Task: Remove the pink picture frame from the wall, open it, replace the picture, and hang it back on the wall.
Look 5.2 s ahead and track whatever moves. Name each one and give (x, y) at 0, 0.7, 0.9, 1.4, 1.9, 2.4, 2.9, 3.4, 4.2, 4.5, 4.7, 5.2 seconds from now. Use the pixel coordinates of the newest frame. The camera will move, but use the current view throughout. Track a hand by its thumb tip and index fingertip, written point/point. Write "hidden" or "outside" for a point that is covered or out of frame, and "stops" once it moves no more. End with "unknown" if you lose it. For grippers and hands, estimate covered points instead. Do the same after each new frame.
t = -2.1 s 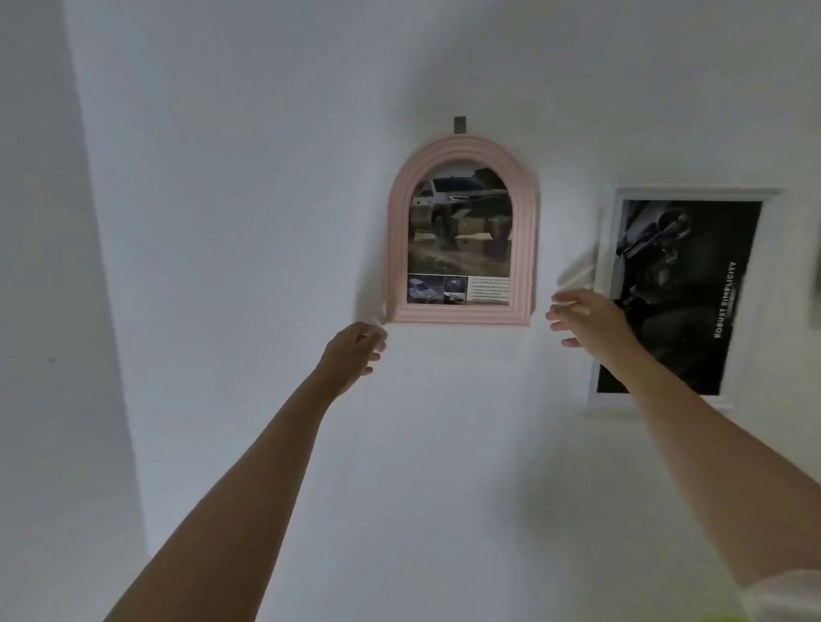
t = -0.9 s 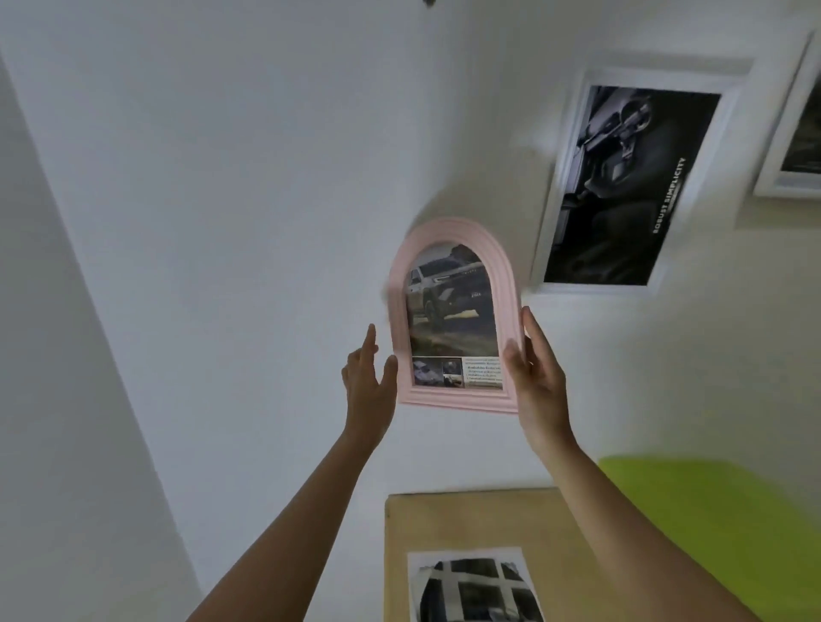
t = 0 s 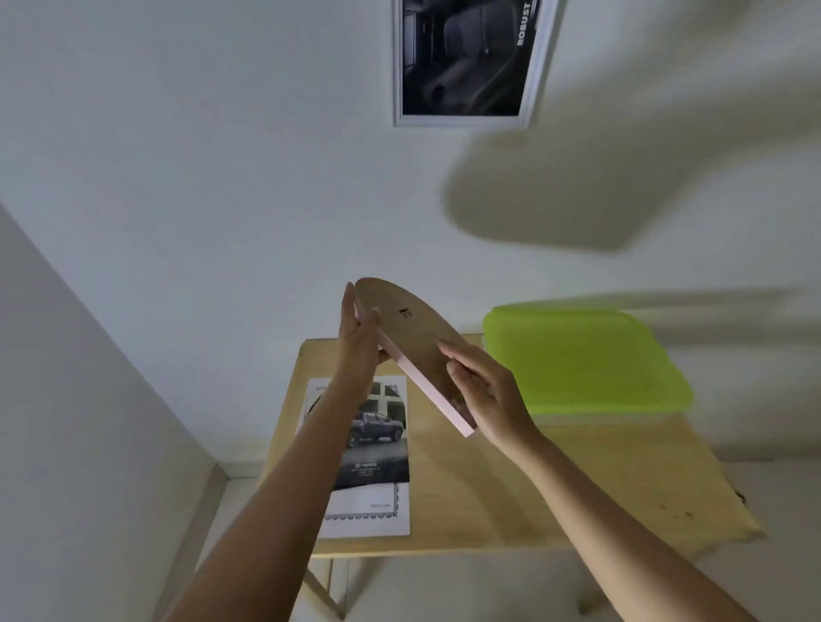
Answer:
pink arched picture frame: (410, 359) (446, 502) (461, 506) stops
brown arched backing board: (418, 346) (447, 500) (461, 503) (465, 499) (464, 497) (462, 493) stops
left hand: (376, 309)/(354, 281) (390, 447)/(386, 432) (418, 456)/(401, 437) (431, 467)/(409, 436) (438, 514)/(398, 472) (458, 575)/(400, 500) stops
right hand: (450, 362)/(438, 341) (488, 485)/(496, 459) (506, 494)/(517, 467) (511, 501)/(524, 474) (498, 472)/(502, 443) (445, 446)/(455, 415) (437, 449)/(453, 417) (431, 438)/(446, 419) (427, 437)/(445, 413) (427, 437)/(445, 413) (426, 437)/(445, 414) (446, 440)/(447, 408)

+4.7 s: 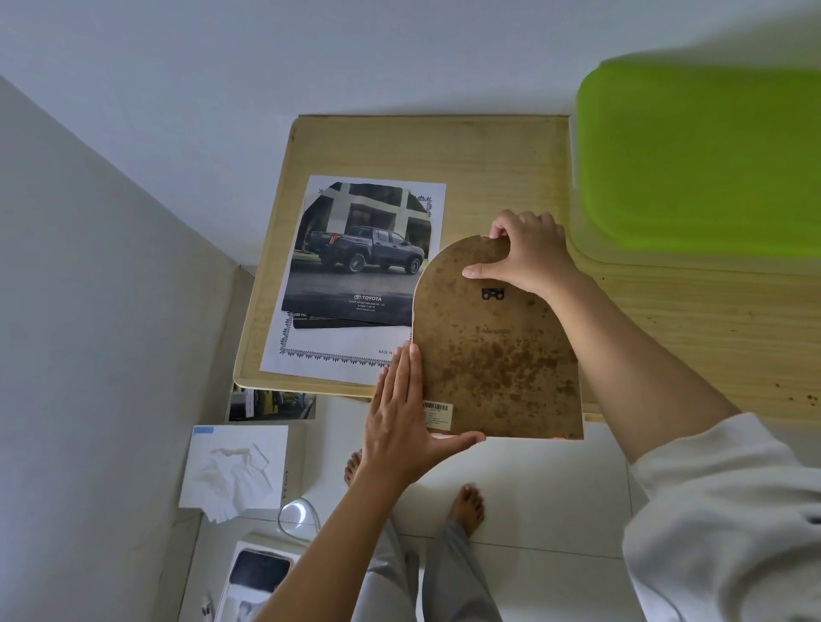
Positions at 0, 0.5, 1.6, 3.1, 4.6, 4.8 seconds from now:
brown arched backing board: (495, 340) (500, 341) (493, 346) (512, 349) (678, 376) (668, 376)
right hand: (463, 269)/(494, 238) (490, 275)/(498, 229) (550, 347)/(580, 317) (571, 345)/(598, 308) (593, 363)/(602, 326) (563, 363)/(584, 322)

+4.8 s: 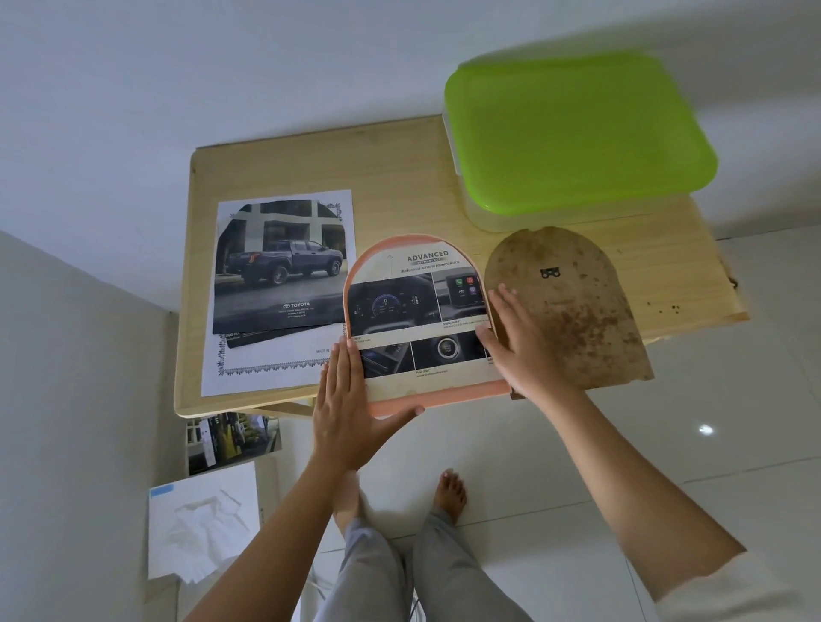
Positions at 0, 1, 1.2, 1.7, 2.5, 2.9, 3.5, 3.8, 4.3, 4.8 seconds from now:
arched print with silver truck and dashboard photos: (422, 323) (409, 324) (423, 326) (433, 329) (443, 305) (546, 289) (663, 296) (665, 294) (660, 293) (686, 289)
left hand: (420, 406)/(353, 342) (409, 407)/(353, 343) (409, 407)/(354, 343) (406, 408)/(356, 340) (392, 384)/(355, 321) (484, 337)/(469, 290) (657, 342)/(634, 299) (668, 340)/(650, 304) (663, 334)/(639, 306) (497, 278)/(468, 265)
right hand: (476, 323)/(489, 285) (419, 350)/(452, 302) (433, 340)/(473, 304) (468, 346)/(486, 311) (480, 351)/(509, 299) (602, 336)/(640, 281) (751, 307)/(755, 270) (759, 306)/(758, 273) (771, 297)/(762, 274) (577, 268)/(577, 238)

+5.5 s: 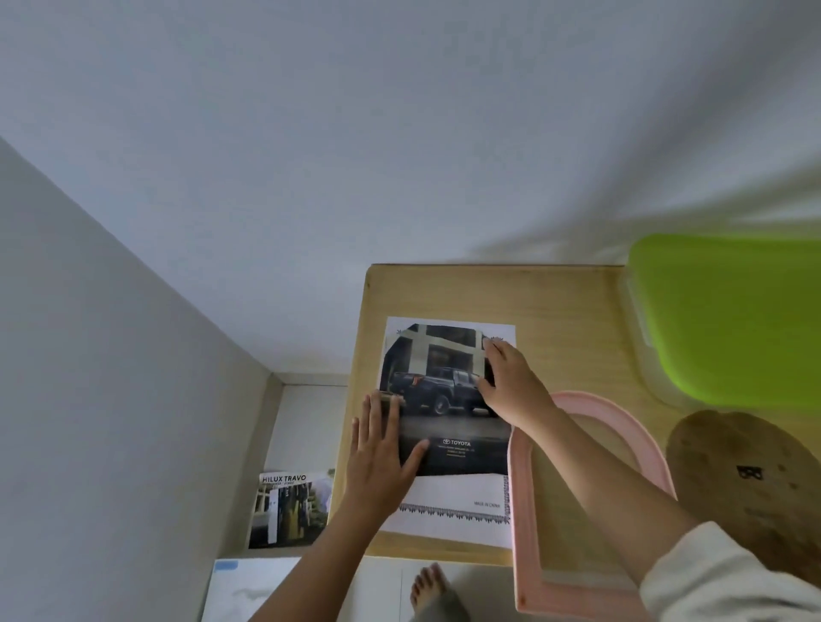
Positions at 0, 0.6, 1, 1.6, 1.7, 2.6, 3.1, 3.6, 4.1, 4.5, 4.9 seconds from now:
brown arched backing board: (757, 500) (757, 500) (757, 500) (757, 500) (757, 500) (757, 500) (757, 500) (757, 500) (757, 500) (757, 500) (763, 531)
arched print of dark blue Toyota pickup: (444, 396) (435, 391) (431, 374) (486, 375) (490, 375) (640, 516) (598, 515) (594, 502) (593, 492) (575, 493) (575, 493)
left hand: (427, 444)/(393, 391) (414, 438)/(376, 394) (411, 421)/(369, 381) (500, 396)/(460, 333) (502, 395)/(464, 336) (623, 523)/(571, 451) (570, 536)/(526, 466) (579, 528)/(521, 457) (574, 514)/(518, 451) (684, 532)/(622, 466) (782, 524)/(699, 469)
right hand: (476, 374)/(488, 334) (470, 354)/(479, 322) (480, 357)/(481, 321) (513, 356)/(519, 320) (532, 359)/(533, 328) (679, 498)/(673, 444) (657, 518)/(661, 468) (629, 513)/(647, 468) (627, 498)/(644, 453) (724, 488)/(740, 444) (774, 493)/(785, 440)

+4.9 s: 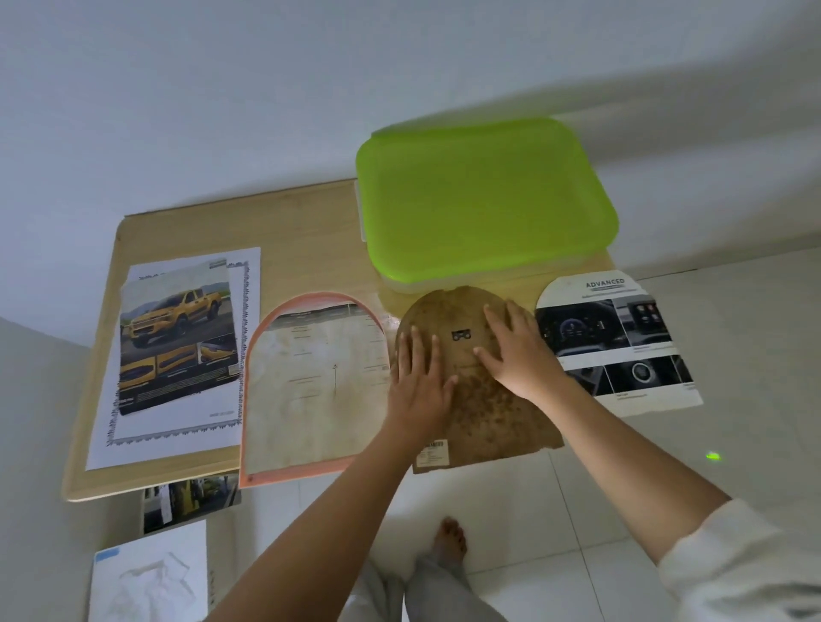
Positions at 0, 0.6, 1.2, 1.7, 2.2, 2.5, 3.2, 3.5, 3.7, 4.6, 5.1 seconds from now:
pink arched picture frame: (318, 389) (318, 389) (318, 389) (318, 389) (318, 389) (318, 389) (318, 389) (318, 389) (318, 389) (308, 376) (276, 351)
brown arched backing board: (475, 380) (488, 400) (403, 402) (328, 395) (324, 398) (323, 387) (319, 378) (322, 378) (322, 379) (319, 375) (289, 349)
left hand: (462, 367)/(430, 342) (493, 374)/(457, 332) (374, 392)/(320, 341) (293, 389)/(243, 353) (283, 398)/(236, 357) (281, 389)/(237, 358) (277, 411)/(257, 370) (279, 408)/(260, 376) (277, 410)/(258, 372) (276, 404)/(255, 369) (265, 331)/(244, 290)
right hand: (475, 346)/(489, 300) (529, 339)/(527, 312) (441, 339)/(448, 313) (351, 347)/(379, 313) (338, 368)/(363, 328) (333, 355)/(360, 318) (311, 395)/(328, 362) (312, 394)/(329, 360) (311, 391)/(328, 356) (357, 387)/(374, 339) (330, 332)/(345, 296)

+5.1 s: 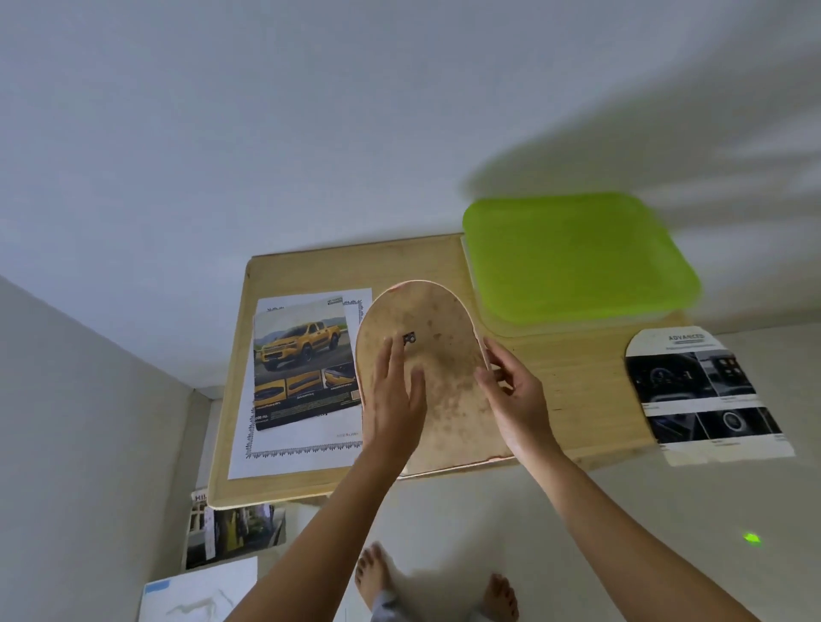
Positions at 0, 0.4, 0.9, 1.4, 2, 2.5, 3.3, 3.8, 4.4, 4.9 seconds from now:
pink arched picture frame: (428, 380) (451, 295) (346, 280) (115, 75) outside hidden outside outside outside outside
arched print of dark blue Toyota pickup: hidden hidden (338, 278) (39, 44) outside hidden outside outside outside outside
left hand: (418, 362)/(399, 326) (462, 258)/(399, 201) (230, 232)/(206, 200) outside unknown
right hand: (475, 366)/(484, 336) (475, 336)/(472, 292) (405, 254)/(402, 215) (200, 35)/outside unknown

